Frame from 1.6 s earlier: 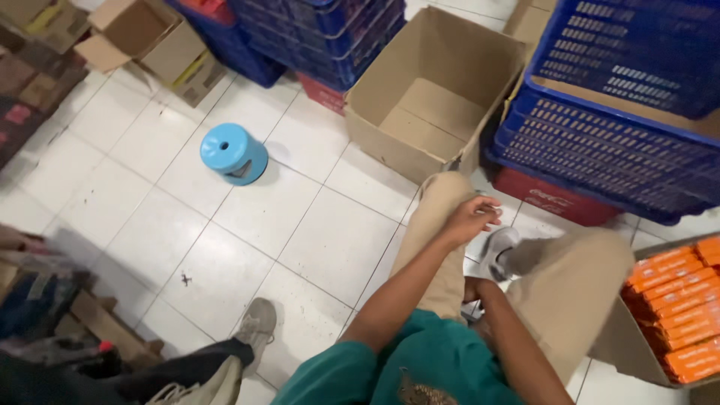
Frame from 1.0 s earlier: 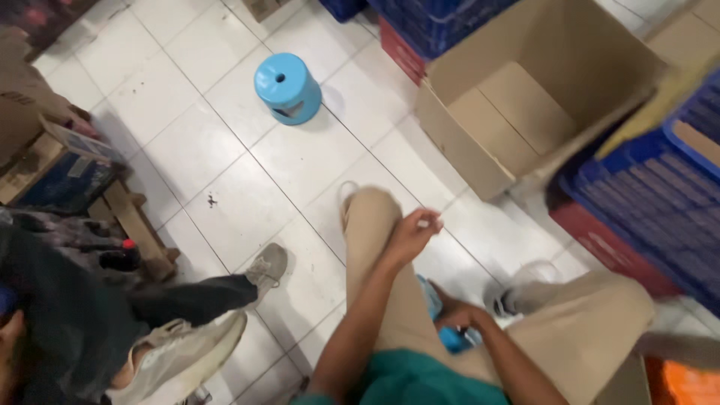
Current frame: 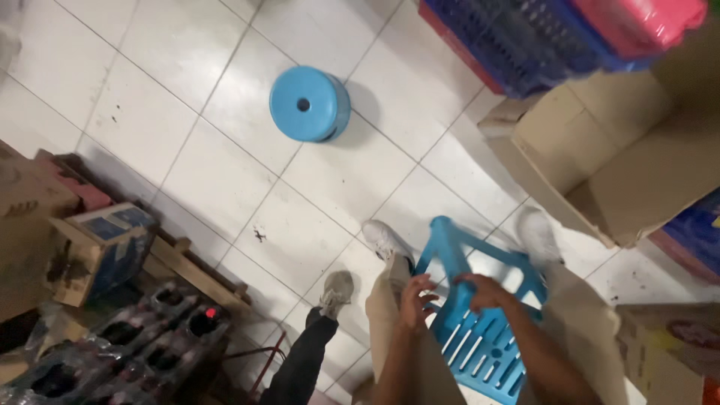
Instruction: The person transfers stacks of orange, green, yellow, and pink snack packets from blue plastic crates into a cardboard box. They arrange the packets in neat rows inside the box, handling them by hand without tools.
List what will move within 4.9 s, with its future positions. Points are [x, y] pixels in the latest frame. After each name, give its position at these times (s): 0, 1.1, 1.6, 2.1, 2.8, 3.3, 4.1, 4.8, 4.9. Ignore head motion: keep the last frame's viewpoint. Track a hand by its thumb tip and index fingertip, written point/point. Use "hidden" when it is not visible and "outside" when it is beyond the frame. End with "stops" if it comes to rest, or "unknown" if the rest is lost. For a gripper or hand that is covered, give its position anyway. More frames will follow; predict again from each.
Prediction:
teal slatted plastic stool: [478, 321] [426, 223] [428, 210] [465, 215] stops
large open cardboard box: [608, 146] [608, 146] [608, 146] [608, 146] [652, 126] [630, 154] stops
stack of green wafer packets: hidden outside outside outside outside outside outside [602, 199] [601, 194]
left hand: [427, 285]/[429, 276] [386, 193]/[382, 184] [407, 138]/[407, 131] [407, 139]/[410, 130] [567, 44]/[587, 15] outside [661, 3]/outside [539, 162]/[536, 132] [502, 152]/[499, 116]
right hand: [477, 311]/[453, 283] [381, 207]/[385, 193] [380, 211]/[382, 189] [481, 168]/[499, 154] [504, 164]/[511, 156] [479, 182]/[497, 171] [506, 190]/[528, 180] [597, 198]/[612, 201] [596, 189]/[598, 185]

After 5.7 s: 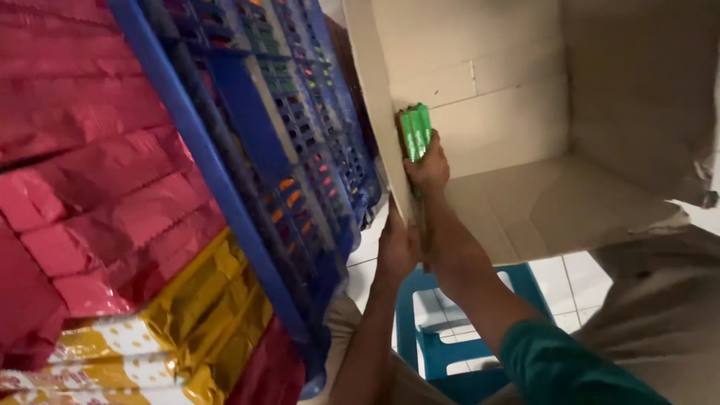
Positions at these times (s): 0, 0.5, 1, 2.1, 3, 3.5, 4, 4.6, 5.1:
stack of green wafer packets: hidden hidden hidden hidden hidden [632, 321] [542, 159] [439, 118] [445, 133]
right hand: [408, 162]/[433, 132] [409, 174]/[428, 148] [434, 249]/[446, 237] unknown

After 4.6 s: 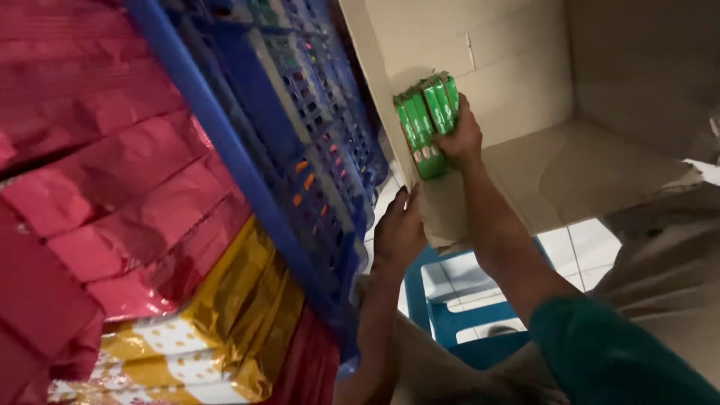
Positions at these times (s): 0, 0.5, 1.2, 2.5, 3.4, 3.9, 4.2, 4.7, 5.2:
stack of green wafer packets: [443, 110] [447, 125] [446, 112] stops
stack of green wafer packets: hidden hidden hidden hidden [582, 163] [491, 87] [476, 83] [467, 103] [478, 101]
left hand: [418, 219]/[417, 183] [421, 222]/[422, 186] [411, 188]/[414, 156] unknown
right hand: [433, 133]/[457, 94] [438, 151]/[473, 116] [435, 217]/[436, 190] [496, 382]/[495, 308] [542, 133]/[686, 45] [474, 106]/[499, 50] [458, 102]/[483, 57] [461, 119]/[477, 77] [444, 128]/[455, 99]

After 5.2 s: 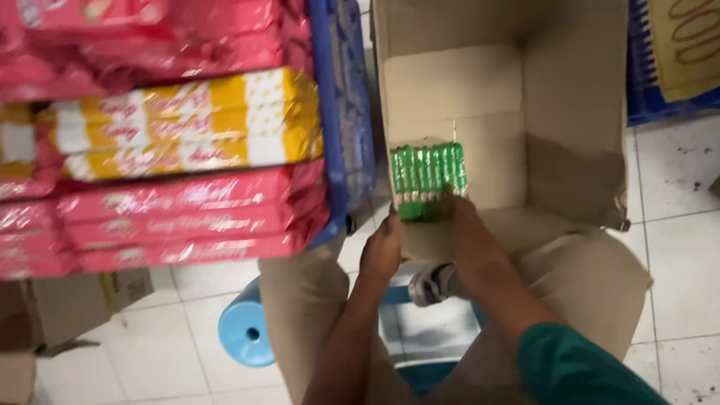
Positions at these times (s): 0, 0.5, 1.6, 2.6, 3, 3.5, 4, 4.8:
stack of yellow wafer packets: outside outside outside [536, 239] [556, 168] [505, 151] [485, 160] [485, 174]
left hand: [398, 253]/[393, 213] [391, 246]/[393, 230] outside [526, 389]/[506, 277] [413, 236]/[413, 205] [404, 223]/[413, 212] [406, 228]/[415, 220] [402, 222]/[410, 202]
right hand: [429, 192]/[441, 172] [423, 216]/[420, 198] [409, 320]/[406, 291] [519, 244]/[608, 195] [538, 171]/[585, 150] [493, 169]/[523, 154] [477, 179]/[502, 161] [441, 180]/[454, 161]

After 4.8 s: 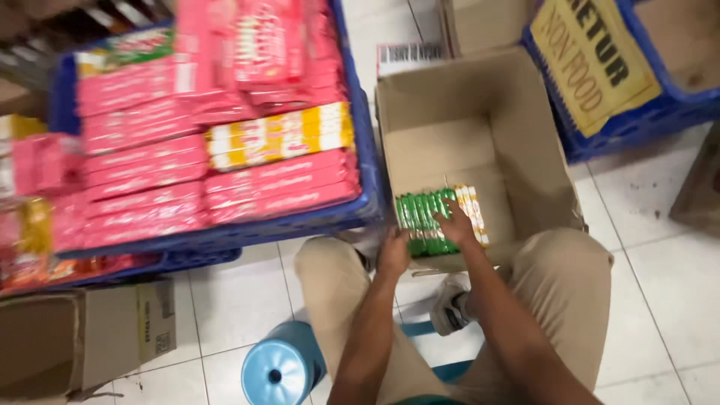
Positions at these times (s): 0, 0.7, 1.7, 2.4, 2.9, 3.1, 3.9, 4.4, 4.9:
stack of pink wafer packets: [270, 45] [280, 28] [425, 104] [533, 180] [511, 188] [500, 200] [497, 207] [491, 215] [491, 215]
left hand: [404, 248]/[409, 232] [331, 67]/[269, 29] [445, 169]/[383, 81] [422, 248]/[415, 222] [410, 263]/[408, 229] [412, 265]/[410, 227] [409, 261]/[409, 229] [406, 253]/[402, 227] [389, 227]/[384, 238]
right hand: [433, 213]/[443, 199] [483, 298]/[484, 275] [510, 248]/[514, 213] [520, 178]/[551, 163] [502, 202]/[522, 188] [491, 209]/[509, 198] [470, 222]/[500, 213] [444, 192]/[458, 174] [472, 268]/[475, 243]

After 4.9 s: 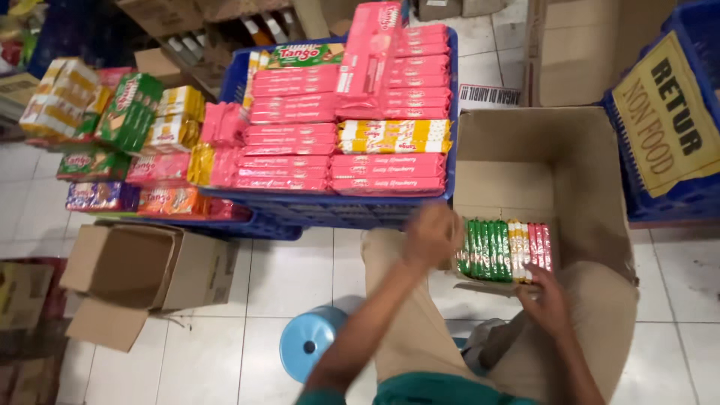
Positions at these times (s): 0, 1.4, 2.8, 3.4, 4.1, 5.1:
stack of pink wafer packets: [369, 58] [650, 184] [580, 228] [572, 245] [563, 255] [563, 255]
left hand: [459, 216]/[451, 225] [604, 252]/[602, 175] [459, 271]/[474, 250] [459, 273]/[465, 259] [455, 270]/[471, 243] [235, 147]/[205, 132]
right hand: [518, 287]/[525, 265] [591, 194]/[640, 186] [556, 243]/[576, 225] [542, 265]/[562, 263] [508, 238]/[513, 231] [420, 263]/[420, 256]

